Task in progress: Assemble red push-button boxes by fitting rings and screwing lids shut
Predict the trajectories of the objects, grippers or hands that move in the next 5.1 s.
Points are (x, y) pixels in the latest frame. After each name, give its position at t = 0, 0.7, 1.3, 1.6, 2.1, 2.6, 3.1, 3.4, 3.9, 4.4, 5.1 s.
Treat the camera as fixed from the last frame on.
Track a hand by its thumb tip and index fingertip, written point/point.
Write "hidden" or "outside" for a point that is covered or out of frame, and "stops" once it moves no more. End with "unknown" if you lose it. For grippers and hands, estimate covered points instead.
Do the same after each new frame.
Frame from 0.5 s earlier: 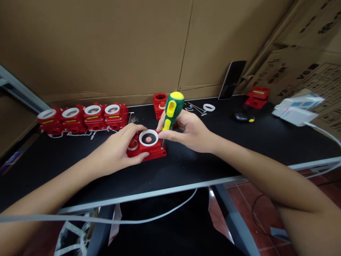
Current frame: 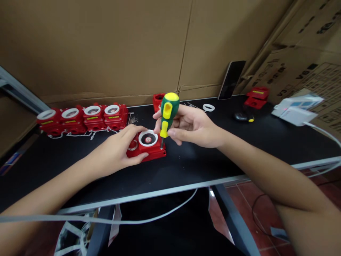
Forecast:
green and yellow screwdriver: (167, 119) (164, 120) (166, 120) (167, 122) (170, 125) (170, 121) (170, 121) (169, 122) (167, 121) (171, 127) (169, 125)
left hand: (148, 154)/(146, 134) (148, 157)/(145, 127) (148, 157)/(146, 130) (149, 156)/(146, 130) (149, 159)/(148, 132) (150, 157)/(147, 131) (151, 158)/(148, 138) stops
right hand: (166, 136)/(152, 123) (157, 144)/(160, 127) (168, 135)/(151, 120) (160, 141)/(161, 127) (164, 144)/(151, 128) (164, 140)/(160, 122) (161, 140)/(156, 116) (169, 139)/(151, 123) (163, 144)/(163, 128) (163, 151)/(156, 136) (160, 151)/(161, 128)

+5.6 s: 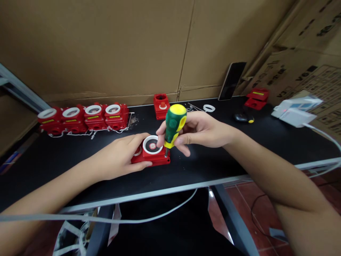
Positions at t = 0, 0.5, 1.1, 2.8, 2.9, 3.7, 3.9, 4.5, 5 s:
right hand: (173, 148)/(160, 140) (169, 159)/(163, 132) (172, 148)/(153, 140) (167, 161)/(161, 137) unknown

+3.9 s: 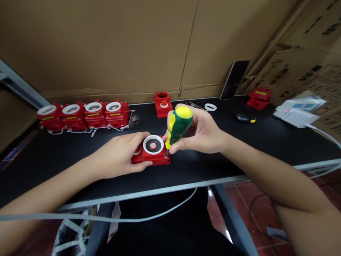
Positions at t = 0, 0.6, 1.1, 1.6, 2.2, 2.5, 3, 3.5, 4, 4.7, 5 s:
green and yellow screwdriver: (176, 131) (177, 128) (177, 130) (178, 123) (175, 126) (173, 126) (198, 85) (170, 134) (173, 136) stops
small silver screw: hidden hidden hidden hidden hidden hidden hidden hidden hidden (192, 114) (175, 117)
right hand: (172, 165)/(172, 134) (174, 146)/(164, 139) (168, 168)/(171, 134) (150, 149)/(173, 127) (167, 146)/(164, 138) (162, 147)/(166, 136) (186, 94)/(177, 98) (165, 137)/(169, 133) (195, 102)/(192, 106) (192, 110)/(190, 111) (176, 117)/(176, 116)

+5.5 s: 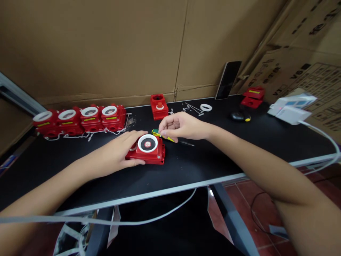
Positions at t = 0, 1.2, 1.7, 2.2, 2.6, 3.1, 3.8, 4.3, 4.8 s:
green and yellow screwdriver: (170, 138) (169, 138) (168, 118) (178, 106) (174, 108) (171, 106) (167, 116) (175, 115) (169, 117)
red push-button box with white ring: (146, 151) (146, 151) (146, 151) (146, 152) (147, 151) (146, 152) (147, 154) (151, 157) (152, 159)
small silver screw: (160, 137) (160, 139) (160, 139) (161, 139) (161, 139) (160, 140) (162, 142) (166, 145) (167, 148)
left hand: (149, 161)/(149, 137) (148, 161)/(149, 137) (148, 161)/(148, 138) (147, 162)/(148, 139) (148, 162)/(149, 138) (148, 163)/(147, 138) (149, 166)/(150, 141) (153, 168)/(153, 144) (152, 171)/(154, 145)
right hand: (159, 140)/(161, 137) (163, 141)/(164, 136) (165, 125)/(167, 122) (165, 110)/(163, 102) (161, 114)/(163, 108) (159, 115)/(161, 107) (165, 133)/(153, 123) (162, 148)/(162, 124) (172, 137)/(153, 126)

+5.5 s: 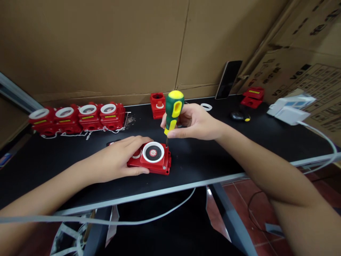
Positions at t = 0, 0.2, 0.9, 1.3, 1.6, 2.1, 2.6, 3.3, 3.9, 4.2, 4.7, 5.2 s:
right hand: (164, 146)/(162, 130) (163, 146)/(161, 131) (167, 145)/(166, 123) (164, 150)/(157, 121) (170, 134)/(152, 120) (165, 142)/(160, 127) (167, 137)/(150, 120) (163, 143)/(161, 122) (169, 131)/(152, 123) (166, 139)/(160, 123) (163, 152)/(166, 121) (169, 138)/(154, 130)

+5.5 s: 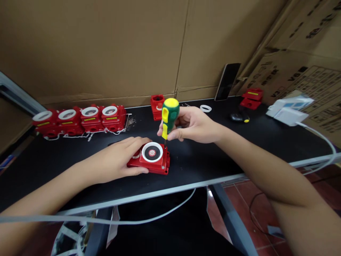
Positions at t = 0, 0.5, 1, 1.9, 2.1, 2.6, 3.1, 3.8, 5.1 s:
right hand: (165, 146)/(163, 131) (165, 151)/(165, 129) (167, 136)/(157, 126) (165, 149)/(165, 126) (168, 139)/(155, 132) (162, 149)/(163, 132) (164, 144)/(158, 127) (163, 144)/(159, 130) (164, 147)/(167, 133)

